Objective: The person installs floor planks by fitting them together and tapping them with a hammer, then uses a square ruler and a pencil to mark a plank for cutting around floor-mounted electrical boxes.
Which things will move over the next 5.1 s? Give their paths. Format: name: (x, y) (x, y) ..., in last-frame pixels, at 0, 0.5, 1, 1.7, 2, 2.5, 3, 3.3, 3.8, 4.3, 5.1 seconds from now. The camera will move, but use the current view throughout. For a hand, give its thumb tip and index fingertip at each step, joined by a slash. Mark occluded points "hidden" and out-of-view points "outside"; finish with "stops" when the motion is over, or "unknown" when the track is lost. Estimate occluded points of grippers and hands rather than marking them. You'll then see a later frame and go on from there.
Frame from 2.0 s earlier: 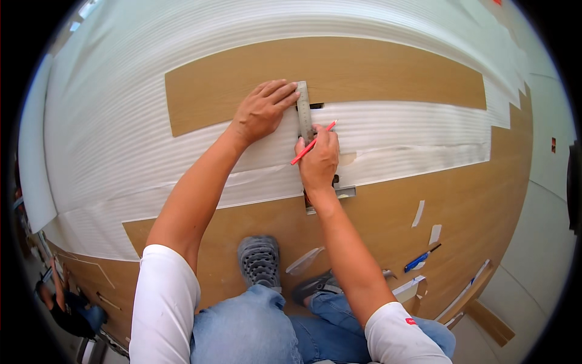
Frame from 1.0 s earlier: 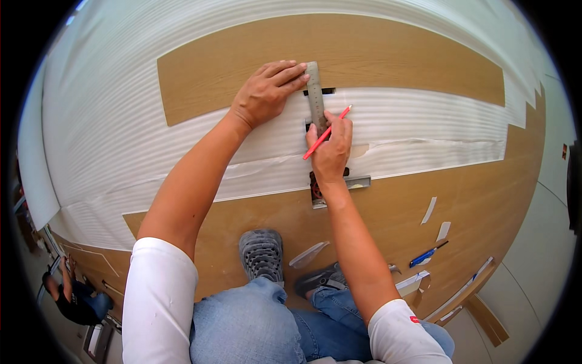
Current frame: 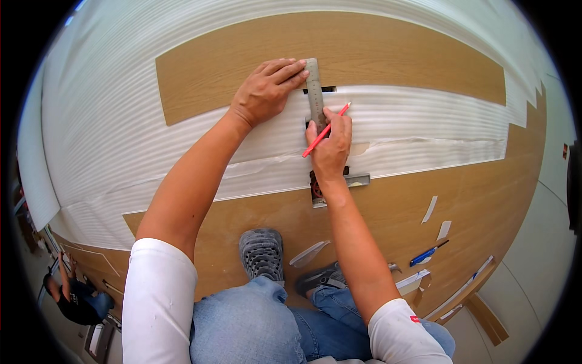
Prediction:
metal try square ruler: (317, 116) (321, 126) (320, 125) (317, 127) (311, 123) (348, 89) (331, 66) stops
red pencil: (326, 130) (359, 99) (343, 45) (344, 108) (321, 134) (363, 86) (349, 65) stops
left hand: (284, 84)/(308, 71) (289, 86)/(307, 74) (288, 89)/(306, 75) (283, 89)/(302, 76) (284, 87)/(300, 76) (285, 95)/(292, 79) (293, 97)/(299, 72) (290, 98)/(297, 72) (292, 100)/(299, 73) (293, 100)/(304, 72) (294, 99)/(305, 71)
right hand: (313, 124)/(326, 110) (347, 82)/(348, 76) (322, 42)/(322, 54) (330, 95)/(335, 97) (310, 138)/(319, 121) (350, 84)/(347, 73) (336, 74)/(334, 58) (337, 78)/(333, 61) (339, 77)/(331, 63) (339, 73)/(331, 62) (340, 71)/(331, 59)

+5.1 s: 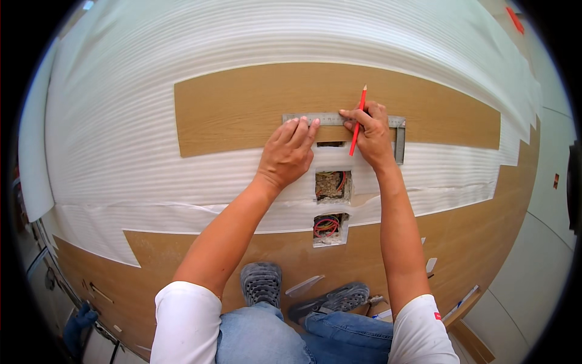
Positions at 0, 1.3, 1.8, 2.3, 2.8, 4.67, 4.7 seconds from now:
metal try square ruler: (342, 119) (358, 120) (324, 119) (343, 119) (357, 130) (327, 207) (326, 207)
red pencil: (358, 120) (324, 105) (344, 106) (361, 125) (383, 140) (330, 235) (330, 236)
left hand: (305, 146)/(319, 121) (304, 143)/(312, 124) (304, 143)/(316, 121) (303, 144)/(316, 121) (295, 138)/(306, 124) (310, 162)/(326, 155) (310, 162)/(326, 155)
right hand: (350, 123)/(344, 111) (307, 106)/(302, 110) (328, 106)/(323, 110) (348, 118)/(346, 110) (374, 147)/(374, 135) (321, 228)/(332, 220) (321, 227)/(332, 219)

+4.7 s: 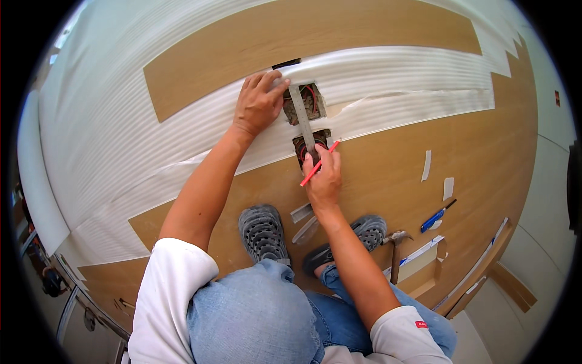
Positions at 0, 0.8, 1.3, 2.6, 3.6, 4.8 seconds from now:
metal try square ruler: (306, 133) (303, 133) (305, 134) (304, 131) (299, 119) (260, 71)
red pencil: (320, 164) (314, 162) (315, 163) (316, 162) (314, 150) (271, 88)
left hand: (277, 94)/(289, 81) (278, 95)/(291, 85) (288, 111)/(293, 103) (281, 101)/(288, 85) (242, 66)/(245, 52) (247, 53)/(246, 37)
right hand: (308, 156)/(318, 146) (305, 156)/(314, 144) (307, 156)/(315, 145) (305, 156)/(314, 144) (299, 143)/(311, 130) (258, 84)/(269, 72)

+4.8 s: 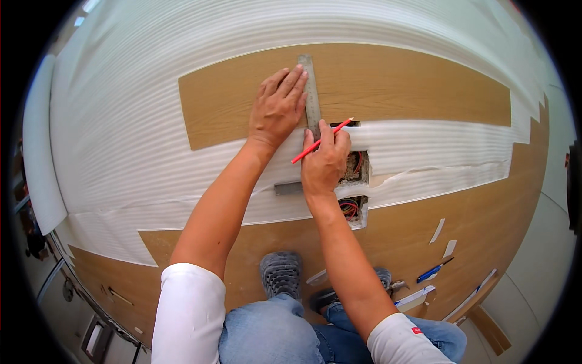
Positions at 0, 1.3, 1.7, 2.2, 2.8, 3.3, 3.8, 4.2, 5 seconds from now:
red pencil: (322, 140) (321, 137) (321, 138) (323, 138) (342, 36) (330, 32) (330, 35) (328, 156) (332, 151)
left hand: (303, 93)/(306, 74) (305, 93)/(307, 72) (304, 94)/(306, 72) (306, 95)/(305, 73) (308, 97)/(306, 74) (307, 99)/(306, 74) (308, 98)/(307, 74) (302, 95)/(299, 75) (316, 88)/(320, 68)
right hand: (309, 132)/(323, 123) (308, 129)/(322, 118) (308, 129)/(322, 119) (310, 133)/(324, 120) (324, 29)/(318, 42) (311, 33)/(313, 44) (313, 35)/(317, 42) (312, 156)/(327, 138) (322, 150)/(336, 133)

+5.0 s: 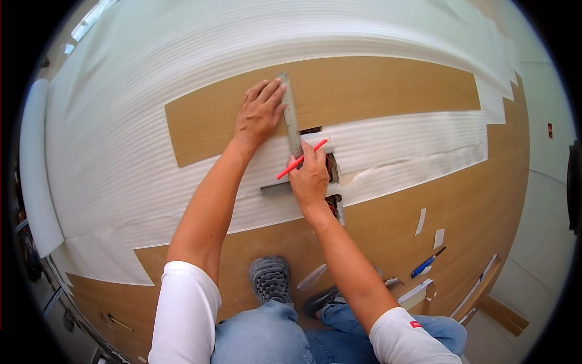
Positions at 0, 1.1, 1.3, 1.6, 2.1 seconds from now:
red pencil: (303, 158) (310, 160) (310, 160) (311, 161) (318, 56)
right hand: (293, 159)/(304, 142) (299, 158)/(309, 142) (299, 159)/(309, 142) (300, 160)/(309, 142) (301, 53)/(300, 61)

